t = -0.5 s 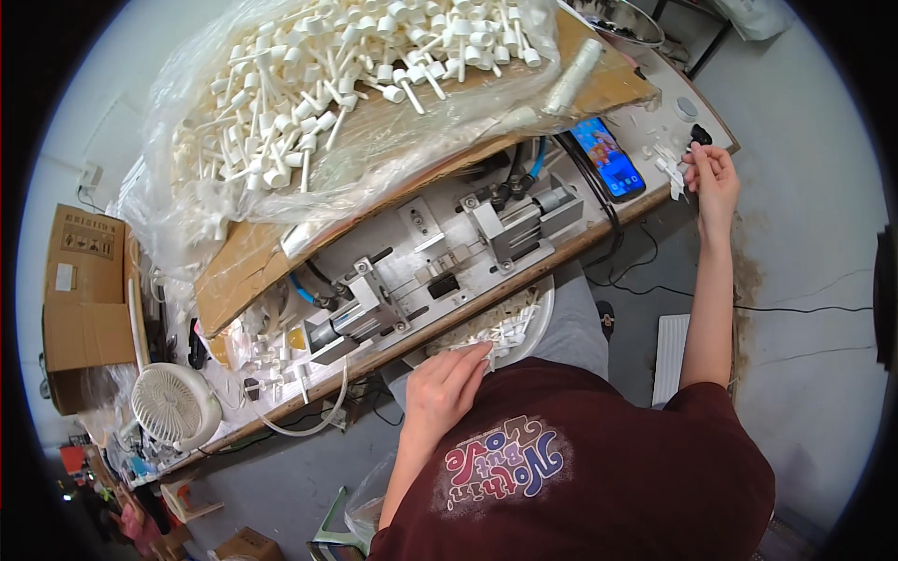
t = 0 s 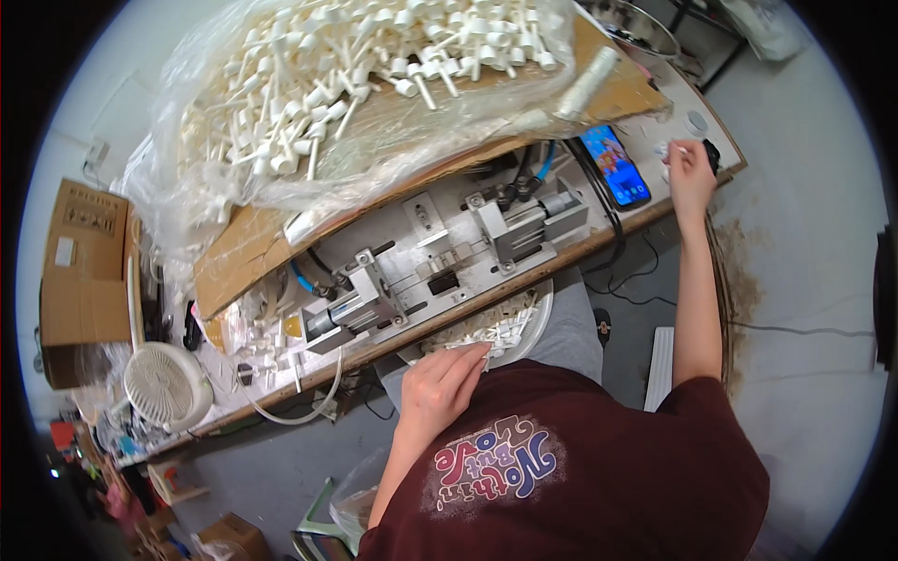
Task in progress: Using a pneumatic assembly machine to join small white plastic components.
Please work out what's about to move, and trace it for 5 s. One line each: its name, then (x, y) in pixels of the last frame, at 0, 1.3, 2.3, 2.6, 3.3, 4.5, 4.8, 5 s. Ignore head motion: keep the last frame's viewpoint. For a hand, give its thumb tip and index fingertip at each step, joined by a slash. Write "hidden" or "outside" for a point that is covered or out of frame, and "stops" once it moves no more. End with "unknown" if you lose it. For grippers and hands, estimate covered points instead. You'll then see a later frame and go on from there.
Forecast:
white plastic long-nozzle pump head: hidden (449, 320) (423, 312) (438, 299) (440, 262) (438, 269) stops
white plastic long-nozzle pump head: hidden hidden hidden hidden (388, 97) (550, 244) (541, 256) (527, 270)
left hand: (480, 364)/(485, 349) (430, 292)/(429, 326) (445, 345)/(432, 323) (457, 331)/(446, 310) (462, 310)/(455, 289) (462, 307)/(455, 290) (463, 308)/(453, 288) (477, 323)/(468, 296)
right hand: (671, 143)/(671, 142) (472, 317)/(474, 313) (302, 153)/(270, 135) (350, 144)/(320, 137) (383, 106)/(363, 84) (523, 245)/(509, 250) (515, 258)/(501, 256) (510, 270)/(494, 269)

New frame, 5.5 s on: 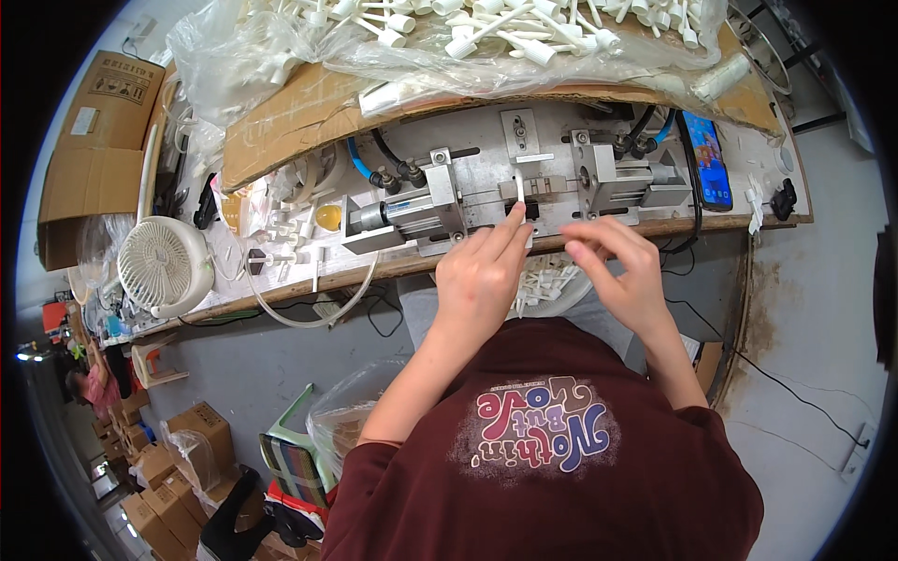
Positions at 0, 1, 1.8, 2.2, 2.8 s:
white plastic long-nozzle pump head: (521, 195) (522, 270) hidden hidden hidden
left hand: (523, 248)/(526, 226) (490, 322)/(485, 315) (490, 320)/(486, 313) (510, 321)/(506, 316) (533, 324)/(527, 316)
right hand: (572, 250)/(566, 229) (543, 323)/(537, 311) (522, 315)/(513, 305) (536, 320)/(522, 305) (543, 328)/(542, 315)

